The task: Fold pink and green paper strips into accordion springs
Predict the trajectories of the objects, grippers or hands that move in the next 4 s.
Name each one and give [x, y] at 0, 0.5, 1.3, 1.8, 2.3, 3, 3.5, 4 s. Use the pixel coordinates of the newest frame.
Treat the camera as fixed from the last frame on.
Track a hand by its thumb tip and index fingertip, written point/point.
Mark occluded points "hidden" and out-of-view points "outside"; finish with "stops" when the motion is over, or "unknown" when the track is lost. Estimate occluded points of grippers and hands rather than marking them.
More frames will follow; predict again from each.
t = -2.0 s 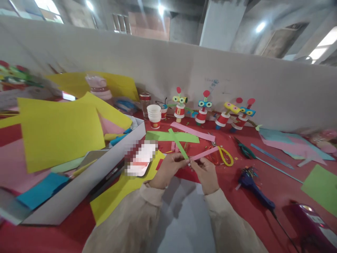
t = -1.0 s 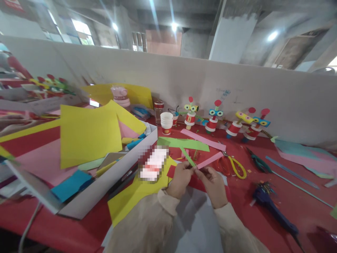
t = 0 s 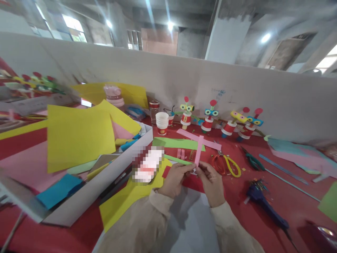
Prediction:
right hand: [198, 168]/[196, 164] [197, 168]/[198, 175] [196, 171]/[196, 167] [196, 169]/[197, 168] [199, 167]/[199, 164] [198, 172]/[199, 168] [196, 173]/[198, 169] [198, 170]/[197, 167]

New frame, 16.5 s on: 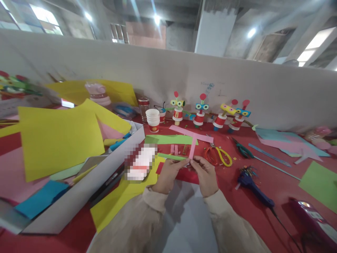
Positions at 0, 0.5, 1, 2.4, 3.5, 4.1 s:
left hand: [191, 161]/[191, 165] [194, 169]/[195, 165] [190, 162]/[190, 161] stops
right hand: [191, 161]/[190, 159] [196, 158]/[196, 158] [193, 160]/[193, 160] stops

